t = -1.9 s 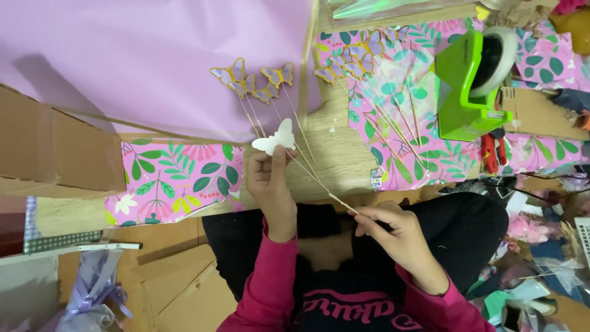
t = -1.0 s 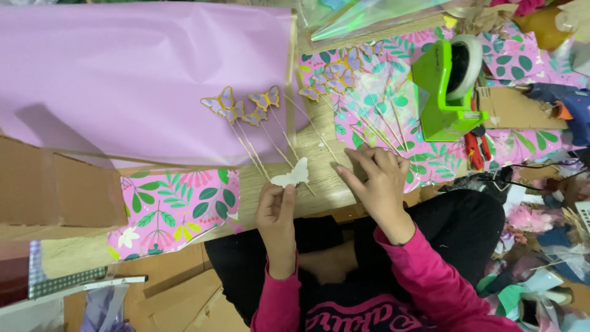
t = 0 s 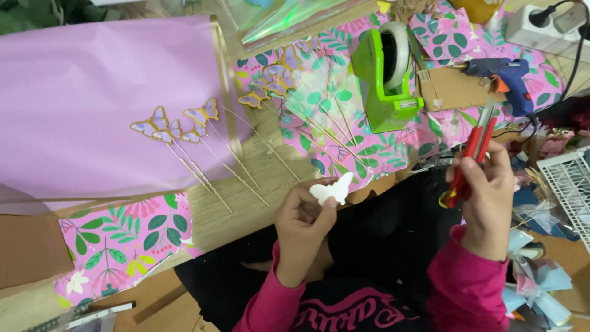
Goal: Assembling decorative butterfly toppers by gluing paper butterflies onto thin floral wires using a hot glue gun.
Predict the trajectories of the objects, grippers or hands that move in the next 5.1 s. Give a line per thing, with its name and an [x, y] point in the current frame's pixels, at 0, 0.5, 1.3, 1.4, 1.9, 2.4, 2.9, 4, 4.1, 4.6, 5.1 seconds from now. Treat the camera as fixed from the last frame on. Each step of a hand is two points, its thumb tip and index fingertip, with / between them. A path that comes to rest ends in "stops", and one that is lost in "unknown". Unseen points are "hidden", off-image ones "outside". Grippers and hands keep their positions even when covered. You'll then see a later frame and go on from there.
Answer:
white paper butterfly: [333, 191] [354, 205] [347, 219] [347, 219] [348, 222] [345, 221] [340, 217] [340, 215] [340, 215] [348, 214] [348, 203]
red utility knife: [473, 155] [401, 215] [387, 216] [387, 218] [393, 221] [387, 218] [381, 213] [376, 208] [376, 209] [386, 211] [386, 213]
left hand: [334, 204]/[315, 212] [350, 221]/[343, 190] [342, 232]/[347, 209] [343, 231]/[348, 210] [345, 234]/[353, 215] [340, 232]/[347, 213] [335, 226]/[343, 208] [334, 224]/[342, 206] [334, 224]/[342, 206] [343, 225]/[350, 206] [342, 217]/[343, 194]
right hand: [468, 163]/[479, 144] [396, 220]/[388, 213] [381, 223]/[377, 223] [379, 224]/[375, 225] [384, 225]/[386, 221] [378, 222]/[377, 222] [370, 216]/[369, 222] [367, 214]/[372, 219] [367, 215]/[373, 219] [370, 214]/[380, 204] [372, 211]/[386, 194]

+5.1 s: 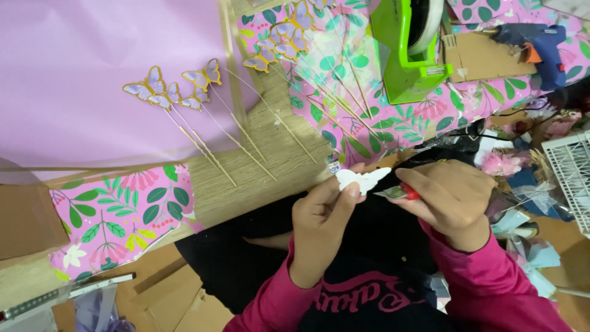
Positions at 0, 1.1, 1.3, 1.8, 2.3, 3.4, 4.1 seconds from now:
white paper butterfly: [362, 180] [364, 168] [360, 177] [352, 183] [350, 183] [320, 153] [329, 168]
red utility knife: [402, 192] [440, 90] stops
left hand: [356, 194]/[357, 170] [358, 186]/[360, 157] [355, 194]/[361, 166] [346, 198]/[352, 172] [344, 196]/[351, 172] [315, 158]/[320, 135] [322, 171]/[331, 148]
right hand: [387, 189]/[403, 171] [383, 181]/[395, 166] [363, 179]/[374, 169] [358, 183]/[359, 183] [361, 185]/[359, 186] [331, 155]/[331, 161] [337, 165]/[336, 166]

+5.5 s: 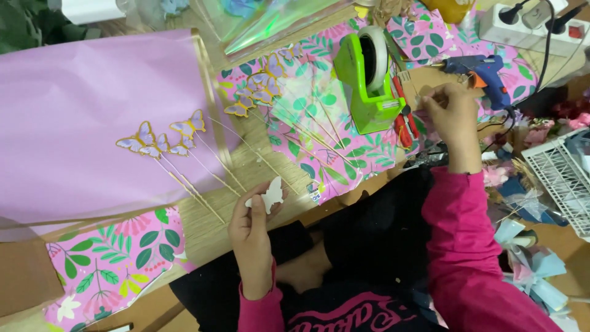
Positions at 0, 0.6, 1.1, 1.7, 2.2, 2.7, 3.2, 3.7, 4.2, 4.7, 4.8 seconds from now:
white paper butterfly: [268, 196] [211, 211] [205, 212] [259, 150] [267, 148] [272, 163] [280, 175] [293, 151] [313, 130] [325, 129] [328, 128]
thin floral wire with wooden stem: [254, 152] [254, 152] [254, 152] hidden hidden hidden [303, 152] [282, 158] [263, 163] stops
blue hot glue gun: [480, 74] [480, 74] [480, 74] [480, 74] [480, 74] [480, 74] [480, 74] [480, 74] [480, 74] [501, 74] [517, 63]
left hand: [258, 198]/[268, 184] [199, 214]/[204, 197] [202, 221]/[197, 201] [255, 158]/[252, 156] [266, 156]/[261, 147] [271, 172]/[266, 163] [278, 178]/[277, 176] [293, 155]/[290, 151] [313, 138]/[298, 128] [325, 139]/[305, 119] [329, 140]/[309, 121]
right hand: [428, 101]/[431, 98] [433, 105]/[442, 98] [297, 193]/[300, 187] [280, 177]/[288, 176] [278, 170]/[285, 167] [299, 173]/[307, 171] [315, 170]/[322, 167] [308, 171]/[314, 167] [509, 132]/[536, 122] [498, 111]/[501, 98] [507, 103]/[514, 88]

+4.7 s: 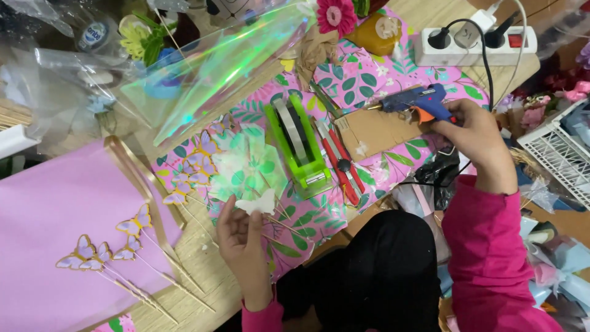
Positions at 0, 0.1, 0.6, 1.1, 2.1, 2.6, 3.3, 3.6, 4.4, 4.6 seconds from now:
white paper butterfly: [257, 204] [259, 203] [291, 240] [237, 324] outside outside outside outside [218, 314] [219, 289]
blue hot glue gun: [420, 101] [428, 92] [427, 265] outside outside outside outside outside outside [380, 253]
left hand: [259, 215]/[235, 198] [261, 217]/[239, 201] [290, 260]/[272, 236] outside outside outside outside outside outside/[205, 323] [218, 314]/[213, 301]
right hand: [438, 129]/[439, 114] [442, 122]/[445, 104] [435, 258]/[423, 229] [357, 329]/[361, 298] [340, 331]/[345, 288] [337, 331]/[344, 288] [333, 330]/[335, 303] [334, 331]/[340, 306] outside/[345, 284] [390, 268]/[395, 223]

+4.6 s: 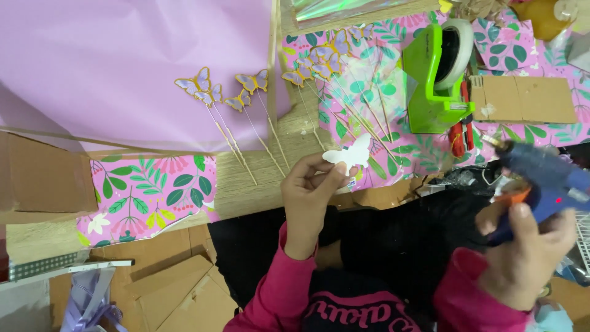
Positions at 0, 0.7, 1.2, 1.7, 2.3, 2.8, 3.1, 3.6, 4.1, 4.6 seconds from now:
white paper butterfly: [349, 154] [267, 131] [241, 147] [220, 149] [290, 144] [356, 164] [367, 169] stops
thin floral wire with wooden stem: [314, 132] [314, 132] [314, 132] [341, 115] [470, 191] [377, 208] [386, 204] [378, 205] stops
blue hot glue gun: [544, 180] [536, 91] [544, 97] stops
left hand: [340, 172]/[334, 162] [266, 149]/[252, 138] [241, 163]/[233, 158] [221, 163]/[211, 155] [286, 160]/[281, 151] [345, 182]/[338, 166] [356, 188]/[347, 172] [352, 189]/[346, 169] [355, 189]/[347, 174] [358, 188]/[350, 170]
right hand: [521, 204]/[538, 176] [530, 114]/[560, 108] [438, 139]/[447, 124] [354, 129]/[360, 127] [515, 180]/[526, 170] [377, 219]/[377, 216] [387, 219]/[386, 212] [382, 220]/[381, 213] [381, 216]/[380, 208] [376, 219]/[377, 211]

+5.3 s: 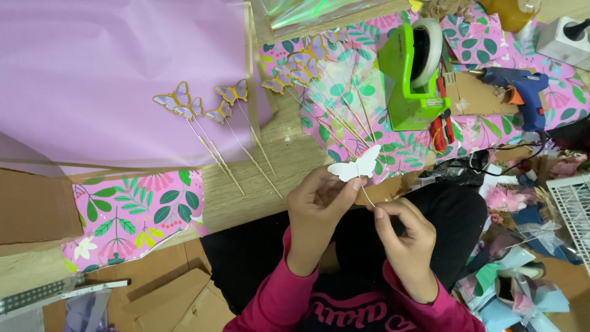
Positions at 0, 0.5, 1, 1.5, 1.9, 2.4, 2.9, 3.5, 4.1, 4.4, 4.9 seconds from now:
white paper butterfly: [356, 167] [340, 162] [357, 160] [355, 160] [348, 160] [374, 176] [374, 184] [371, 181] stops
thin floral wire with wooden stem: [369, 198] [370, 204] [383, 203] [381, 199] [376, 200] [382, 221] [368, 224] [368, 227] [368, 230] [366, 235] [362, 231]
left hand: [357, 188]/[348, 176] [346, 176]/[334, 167] [365, 172]/[352, 164] [363, 172]/[350, 166] [354, 173]/[343, 167] [378, 189]/[366, 189] [378, 192]/[366, 191] [364, 191]/[367, 185] [368, 199]/[355, 201] stops
right hand: [375, 213]/[374, 211] [477, 160]/[483, 152] [441, 94]/[440, 90] [444, 117]/[444, 127] [432, 121]/[438, 134] [402, 194]/[398, 192] [382, 192]/[379, 194] [373, 182]/[389, 187] [375, 197]/[378, 194] [371, 190]/[373, 196] [370, 191]/[373, 194]

